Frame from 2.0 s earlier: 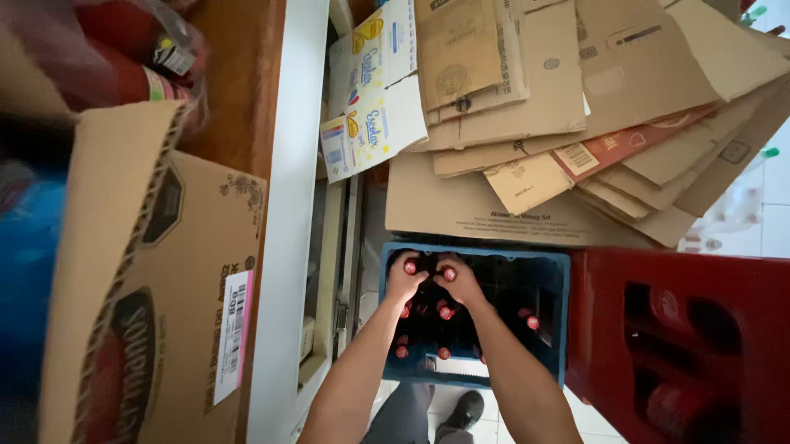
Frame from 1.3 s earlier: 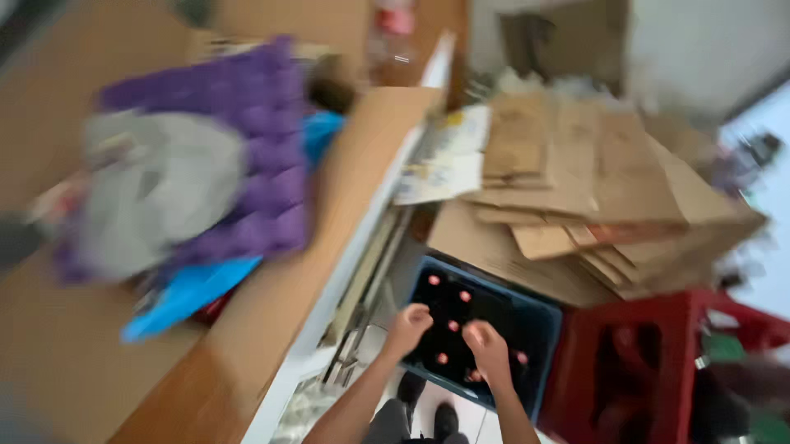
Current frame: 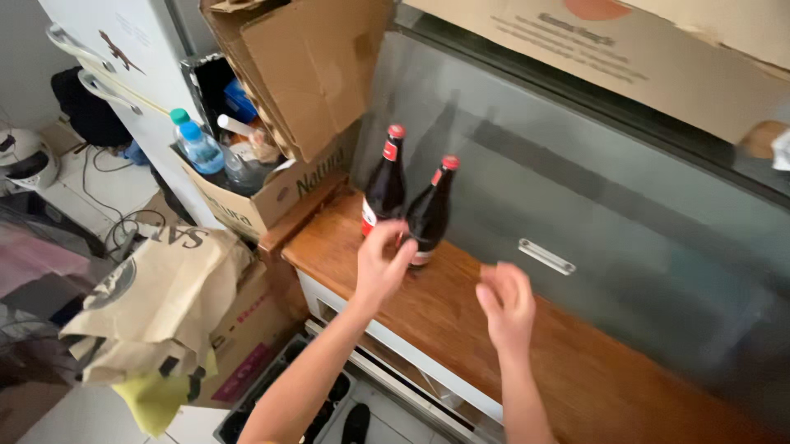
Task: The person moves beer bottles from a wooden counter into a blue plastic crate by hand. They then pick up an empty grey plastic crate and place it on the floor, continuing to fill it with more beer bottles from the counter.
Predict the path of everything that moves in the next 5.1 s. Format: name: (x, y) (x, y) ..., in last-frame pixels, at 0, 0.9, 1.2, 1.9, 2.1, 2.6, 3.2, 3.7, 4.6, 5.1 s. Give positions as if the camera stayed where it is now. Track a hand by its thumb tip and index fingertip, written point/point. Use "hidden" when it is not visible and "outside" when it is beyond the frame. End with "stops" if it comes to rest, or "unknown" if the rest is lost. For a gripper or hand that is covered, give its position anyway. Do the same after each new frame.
red-capped beer bottle: (384, 191) (394, 205) (441, 264) outside outside outside outside outside outside outside
red-capped beer bottle: (428, 217) (436, 238) (508, 320) outside outside outside outside outside outside outside
left hand: (414, 243)/(409, 228) (411, 185)/(399, 188) (462, 249)/(450, 256) outside outside outside outside outside outside outside
right hand: (478, 287)/(500, 265) (447, 206)/(450, 207) (518, 290)/(528, 298) outside outside outside outside outside outside outside

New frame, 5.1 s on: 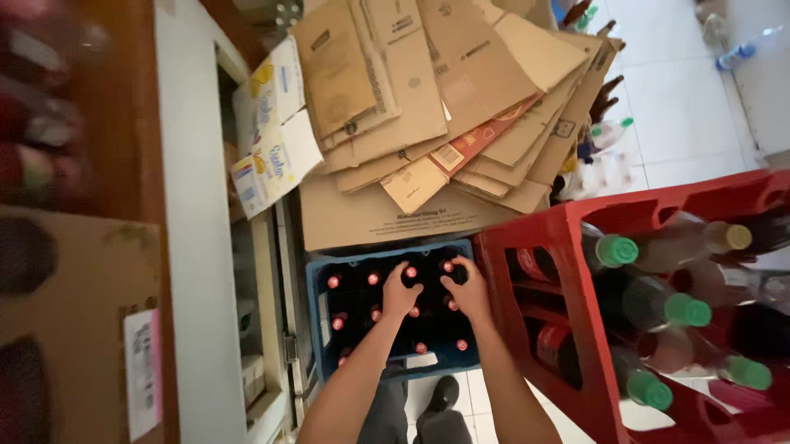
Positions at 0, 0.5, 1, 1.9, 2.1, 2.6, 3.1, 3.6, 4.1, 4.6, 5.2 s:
red-capped beer bottle: (411, 274) (397, 287) (397, 287) hidden hidden hidden hidden hidden hidden hidden hidden
red-capped beer bottle: (449, 269) (433, 281) (433, 281) hidden hidden hidden hidden hidden hidden hidden hidden
left hand: (421, 283)/(407, 260) (372, 375)/(370, 358) outside outside outside outside outside outside outside unknown
right hand: (441, 276)/(452, 259) (416, 360)/(416, 359) (387, 433)/(387, 432) outside outside outside outside outside outside unknown

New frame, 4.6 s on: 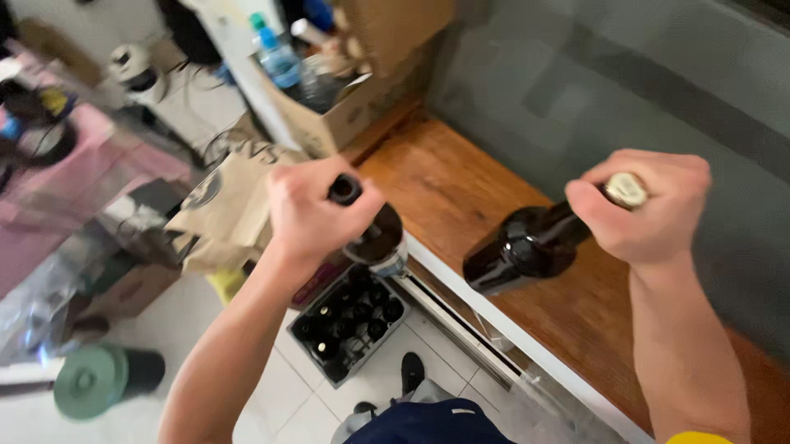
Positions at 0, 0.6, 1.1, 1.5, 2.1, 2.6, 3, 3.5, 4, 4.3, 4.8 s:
open brown beer bottle: (373, 232) (493, 205) (502, 213) (512, 213) (553, 220) stops
gold-capped brown beer bottle: (537, 242) (571, 245) (565, 244) (560, 240) (597, 255) stops
open brown beer bottle: (375, 333) (375, 333) (375, 333) (375, 333) (375, 333) (375, 333) (367, 330) (354, 325) (335, 317) (332, 325) (528, 370)
open brown beer bottle: (392, 316) (392, 316) (392, 316) (392, 316) (392, 316) (392, 316) (386, 311) (375, 304) (359, 293) (382, 314) (617, 416)
left hand: (365, 182)/(356, 190) (547, 140)/(524, 154) (592, 152)/(578, 157) (585, 164)/(571, 168) (378, 258)/(373, 244) (356, 342)/(351, 343) (378, 346)/(368, 352) (363, 308)/(361, 302) (346, 315)/(342, 315) (346, 325)/(345, 328) (569, 375)/(560, 384)
right hand: (586, 177)/(585, 199) (649, 181)/(652, 205) (641, 178)/(647, 199) (620, 189)/(628, 192) (518, 330)/(509, 319) (371, 329)/(373, 320) (383, 324)/(390, 319) (410, 321)/(415, 318) (363, 303)/(371, 289) (397, 317)/(403, 314) (650, 399)/(665, 420)

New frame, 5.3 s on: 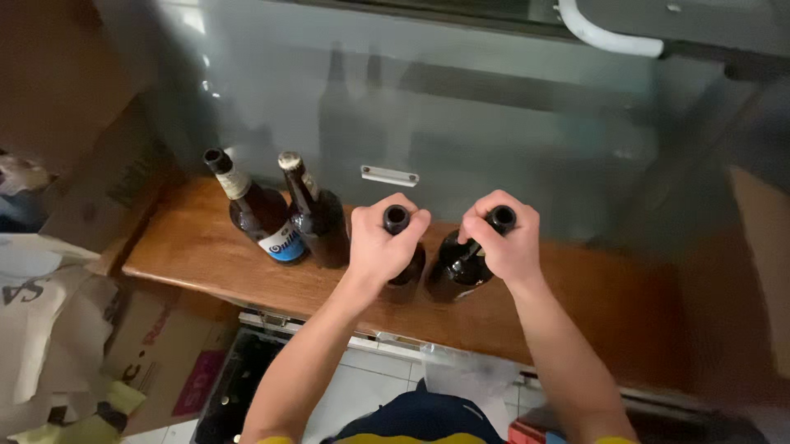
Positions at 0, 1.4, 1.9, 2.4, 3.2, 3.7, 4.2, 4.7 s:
open brown beer bottle: (402, 257) (384, 228) stops
open brown beer bottle: (464, 261) (433, 236) stops
gold-capped brown beer bottle: (238, 439) (238, 439) (238, 439) (238, 439) (224, 435) outside (189, 428) (361, 389)
open brown beer bottle: (252, 408) (252, 408) (252, 408) (252, 408) (228, 408) (195, 415) (230, 408) (470, 418)
left hand: (419, 212)/(416, 230) (342, 312)/(319, 292) (257, 434)/(250, 436) (248, 428)/outside (235, 423)/(231, 429) outside (203, 432)/outside (378, 398)/(363, 420)

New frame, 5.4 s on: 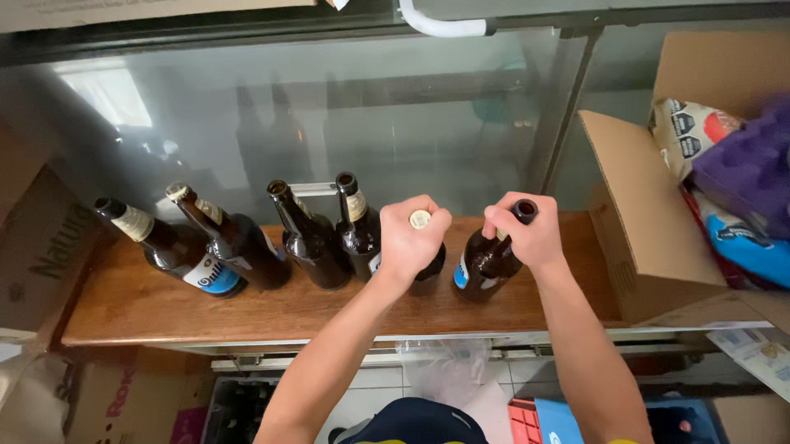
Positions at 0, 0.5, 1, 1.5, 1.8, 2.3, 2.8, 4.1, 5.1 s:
gold-capped brown beer bottle: (422, 250) (413, 221) (402, 209) (246, 289) (246, 289) (246, 289) (246, 289) (246, 289) hidden
open brown beer bottle: (490, 259) (463, 228) (473, 221) (395, 266) hidden hidden hidden hidden hidden
open brown beer bottle: (264, 423) (264, 423) (264, 423) (264, 423) (264, 423) (269, 423) (274, 422) (31, 402) (44, 216)
open brown beer bottle: (267, 396) (267, 396) (267, 396) (267, 396) (267, 396) (272, 394) (278, 392) (105, 358) (114, 217)
left hand: (439, 215)/(436, 232) (431, 178)/(429, 192) (432, 187)/(404, 158) (287, 382)/(287, 374) outside (263, 441)/(261, 441) (270, 414)/(277, 420) (25, 373)/(23, 379) (4, 165)/(6, 179)
right hand: (483, 210)/(490, 232) (451, 184)/(459, 200) (480, 189)/(478, 159) (378, 307)/(375, 309) (255, 407)/(259, 402) (277, 404)/(274, 391) (270, 401)/(274, 393) (19, 357)/(32, 362) (29, 169)/(35, 176)

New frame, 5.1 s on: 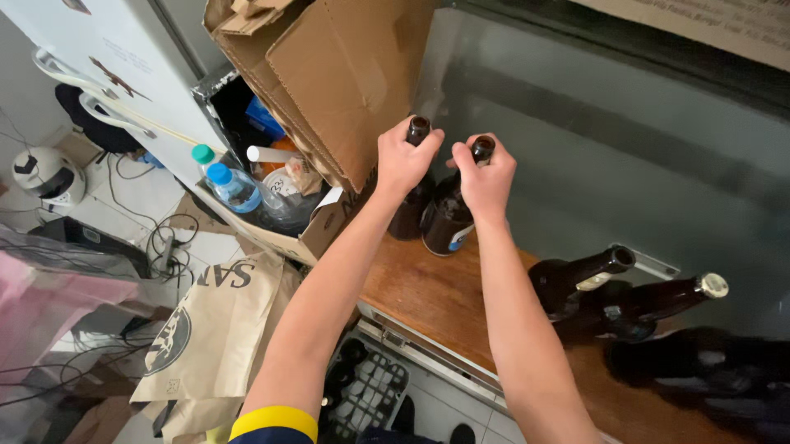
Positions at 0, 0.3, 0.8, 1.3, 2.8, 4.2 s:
open brown beer bottle: (311, 428) (311, 428) (311, 428) (311, 428) (299, 436) outside
gold-capped brown beer bottle: (326, 404) (326, 404) (326, 404) (326, 404) (319, 409) outside
left hand: (437, 132)/(429, 146) (440, 143)/(429, 147) (421, 184)/(391, 144) (384, 399)/(380, 394) (304, 434)/(294, 436) outside
right hand: (459, 147)/(462, 158) (460, 158)/(468, 154) (461, 181)/(522, 147) (407, 366)/(407, 366) (316, 418)/(311, 408) outside/(422, 427)

